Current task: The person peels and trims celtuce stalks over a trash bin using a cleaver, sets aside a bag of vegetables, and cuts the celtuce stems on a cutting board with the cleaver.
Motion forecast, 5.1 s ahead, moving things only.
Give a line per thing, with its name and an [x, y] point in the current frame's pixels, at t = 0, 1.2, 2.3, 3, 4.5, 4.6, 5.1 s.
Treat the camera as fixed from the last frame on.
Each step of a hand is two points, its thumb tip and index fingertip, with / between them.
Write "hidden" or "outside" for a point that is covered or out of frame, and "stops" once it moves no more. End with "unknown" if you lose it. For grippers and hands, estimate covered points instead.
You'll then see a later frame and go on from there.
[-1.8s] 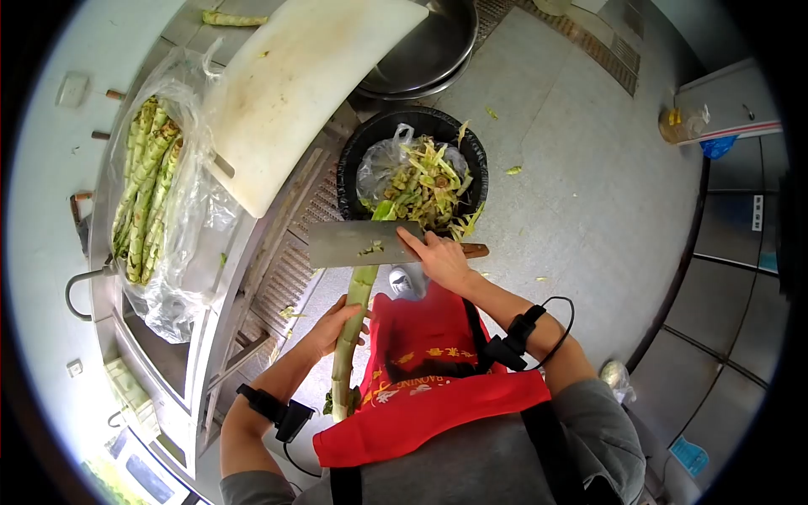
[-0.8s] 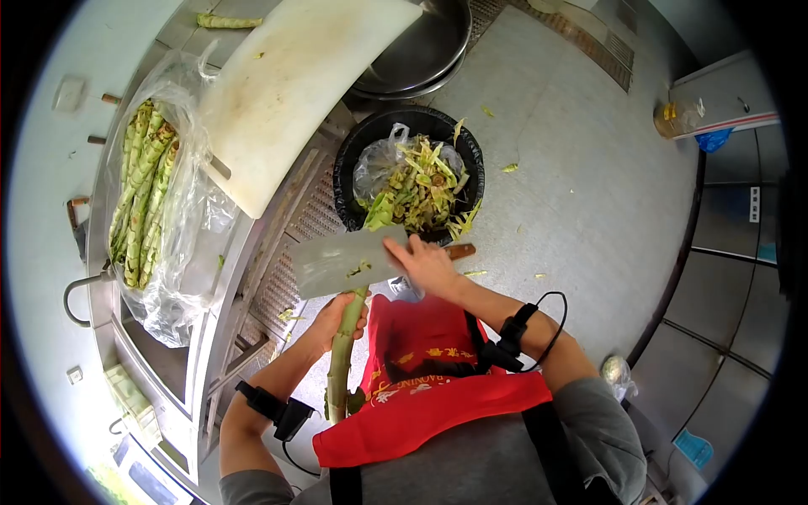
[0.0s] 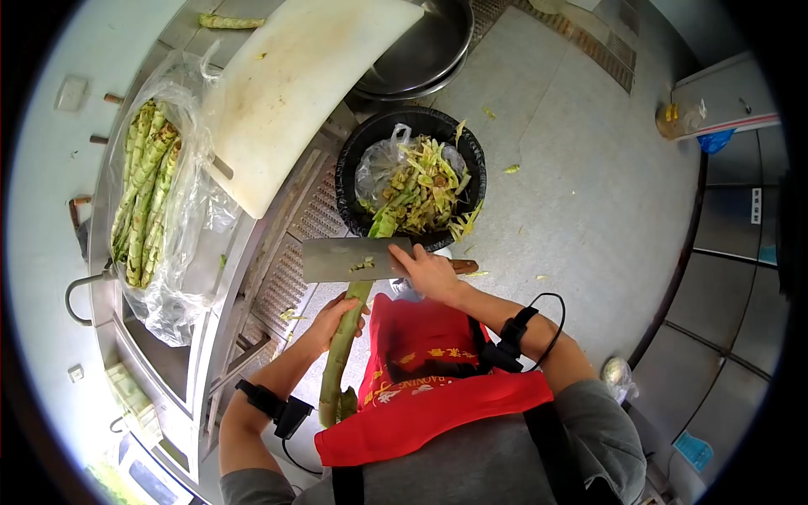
cleaver with wooden handle: [366, 259] [357, 263] [365, 254] [365, 252] [411, 201] [418, 189] [379, 242]
long celtuce stalk with trimmed end: [350, 316] [348, 319] [355, 309] [362, 308] [358, 296] [355, 298] [359, 303]
right hand: [413, 272]/[392, 247] [407, 260]/[392, 240] [419, 261]/[398, 237] [413, 258]/[394, 235] [447, 228]/[442, 211] [457, 224]/[452, 206] [431, 239]/[422, 222]

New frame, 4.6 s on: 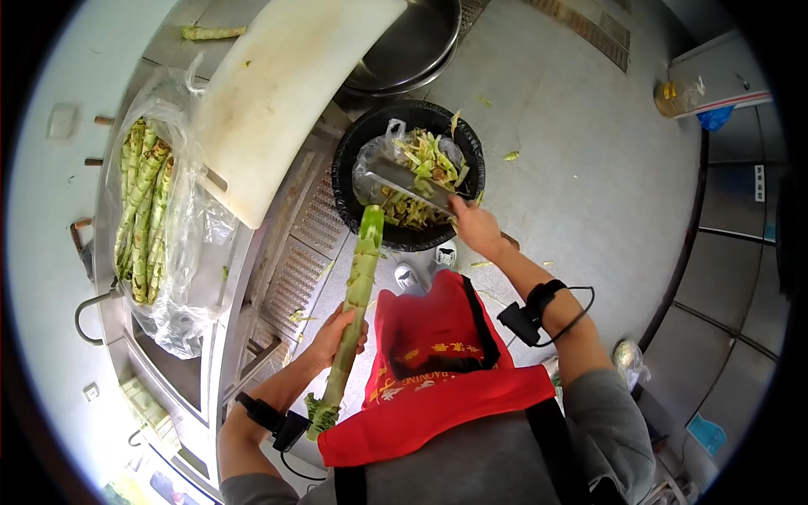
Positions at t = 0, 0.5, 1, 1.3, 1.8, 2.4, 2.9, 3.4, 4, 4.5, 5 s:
cleaver with wooden handle: [414, 187] [378, 244] [362, 262] [372, 244] [454, 176] [452, 168] [440, 175] [415, 161] [420, 166] [409, 165] [394, 88]
long celtuce stalk with trimmed end: [356, 303] [361, 308] [353, 314] [357, 307] [311, 256] [216, 87] [221, 55] [199, 73] [209, 54] stops
left hand: [353, 310]/[361, 306] [358, 301]/[368, 303] [352, 304]/[361, 302] [355, 301]/[365, 300] [315, 310]/[292, 266] [198, 93]/[211, 64] [198, 58]/[206, 41] [182, 59]/[174, 50] [163, 80]/[158, 67] [147, 195]/[134, 181] [139, 198]/[121, 172]
right hand: [456, 220]/[449, 202] [430, 237]/[419, 221] [421, 258]/[399, 238] [429, 240]/[411, 222] [491, 216]/[483, 199] [483, 212]/[481, 203] [453, 221]/[453, 215] [431, 203]/[430, 194] [438, 207]/[437, 202] [427, 196]/[429, 198] [405, 139]/[410, 157]

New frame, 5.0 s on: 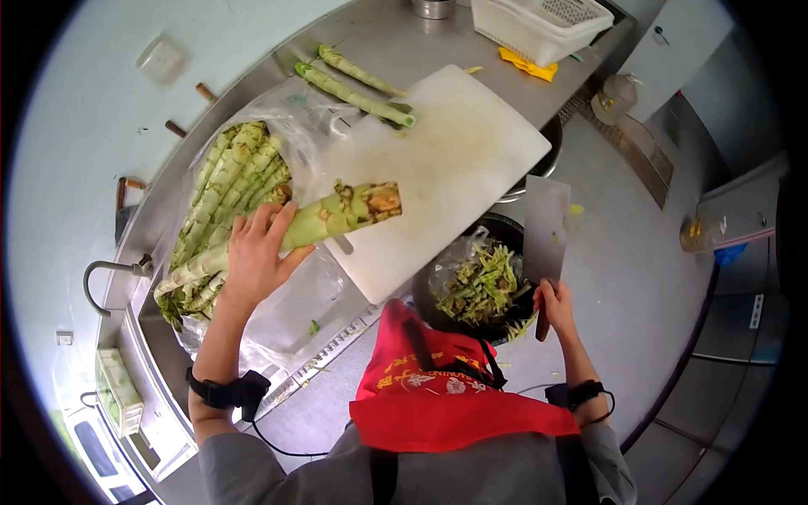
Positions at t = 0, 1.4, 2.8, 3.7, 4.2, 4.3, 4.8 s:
cleaver with wooden handle: [545, 237] [520, 315] [559, 312] [541, 339] [572, 316] [568, 315] [568, 261]
thick celtuce stalk with root end: [293, 230] [381, 352] [508, 354] [539, 352] [560, 338] [555, 335] [547, 278]
cut upper section of celtuce: hidden hidden [413, 391] [468, 385] [418, 269] [388, 221] [340, 104]
left hand: [310, 248]/[294, 206] [376, 337]/[363, 314] [491, 379]/[484, 355] [523, 406]/[546, 383] [461, 323]/[488, 315] [420, 266]/[453, 256] [504, 246]/[499, 244]
right hand: [542, 281]/[540, 294] [524, 362]/[529, 347] [563, 353]/[563, 340] [545, 348]/[525, 354] [561, 341]/[557, 335] [558, 340]/[553, 336] [540, 302]/[547, 291]

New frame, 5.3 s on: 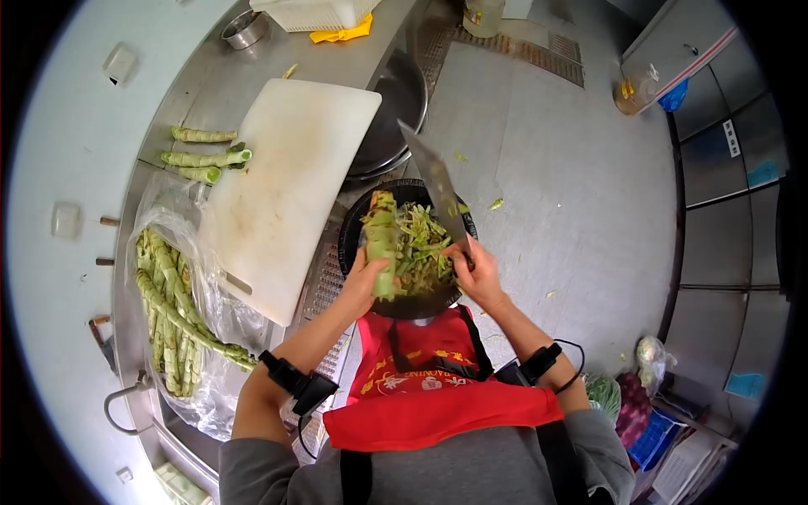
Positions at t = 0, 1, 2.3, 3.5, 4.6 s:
cleaver with wooden handle: [438, 189] [380, 360] [239, 298] [245, 310] [243, 270]
thick celtuce stalk with root end: [381, 242] [369, 292] [251, 250] [273, 250] [253, 253]
left hand: [387, 260]/[383, 247] [354, 292]/[377, 295] [236, 253]/[253, 243] [256, 251]/[275, 248] [239, 259]/[254, 250]
right hand: [455, 255]/[454, 229] [442, 342]/[415, 326] [294, 281]/[268, 268] [311, 297]/[272, 279] [289, 254]/[273, 240]

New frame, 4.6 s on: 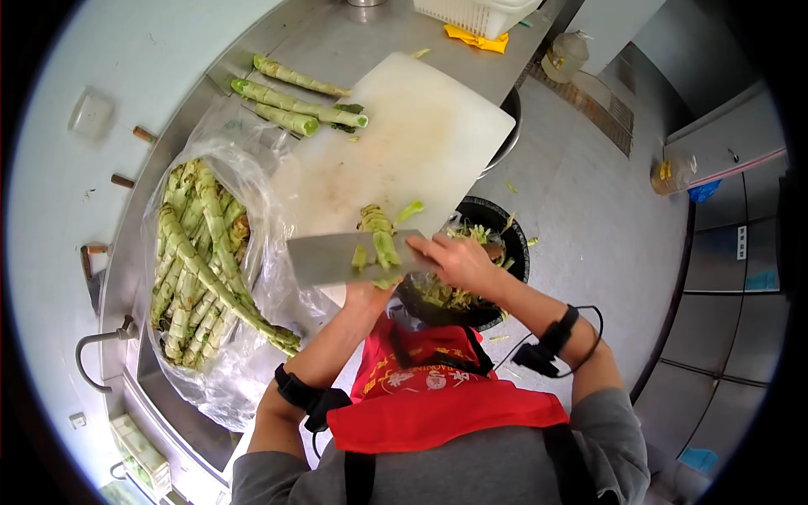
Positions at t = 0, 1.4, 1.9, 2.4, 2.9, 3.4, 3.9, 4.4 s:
cleaver with wooden handle: [362, 256] [349, 220] [356, 213] [363, 284] [390, 303] [387, 257] [359, 227] [350, 211]
thick celtuce stalk with root end: [380, 240] [371, 255] [376, 261] [381, 236] [392, 242] [396, 249] [394, 260] [381, 260]
left hand: [357, 242]/[382, 237] [352, 247]/[377, 244] [356, 254]/[381, 252] [372, 241]/[397, 241] [373, 237]/[397, 234] [375, 244]/[396, 244] [369, 244]/[396, 245] [359, 253]/[384, 254]
right hand: [429, 254]/[417, 235] [417, 234]/[410, 225] [419, 230]/[418, 225] [452, 287]/[432, 262] [475, 304]/[451, 279] [453, 274]/[440, 251] [427, 246]/[418, 232] [408, 227]/[406, 222]

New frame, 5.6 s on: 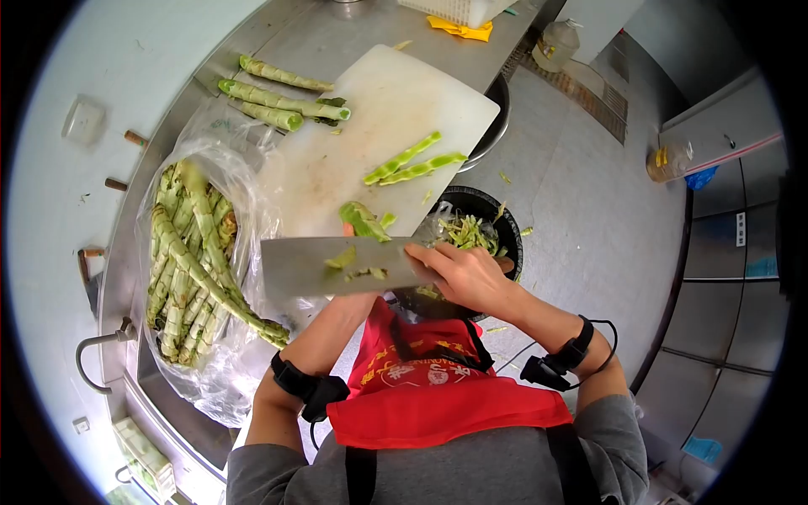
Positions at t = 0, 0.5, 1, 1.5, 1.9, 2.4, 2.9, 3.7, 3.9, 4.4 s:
cleaver with wooden handle: [350, 265] [349, 207] [337, 222] [333, 218] [331, 216] [324, 208] [330, 203] [330, 195] [329, 195] [354, 187]
thick celtuce stalk with root end: [366, 223] [368, 242] [367, 243] [367, 239] [365, 239] [355, 235] [364, 230] [368, 230] [370, 230] [362, 246]
left hand: [357, 226]/[374, 219] [344, 228]/[368, 227] [346, 230]/[366, 226] [343, 225]/[367, 224] [344, 226]/[367, 222] [337, 225]/[357, 216] [348, 218]/[366, 212] [355, 212]/[376, 215] [356, 213]/[376, 215] [350, 240]/[367, 244]
right hand: [438, 274]/[413, 245] [411, 229]/[401, 214] [417, 245]/[396, 220] [415, 241]/[399, 221] [405, 240]/[388, 221] [396, 241]/[381, 216] [408, 235]/[392, 211] [400, 217]/[395, 204] [400, 215]/[394, 204] [403, 224]/[404, 214]

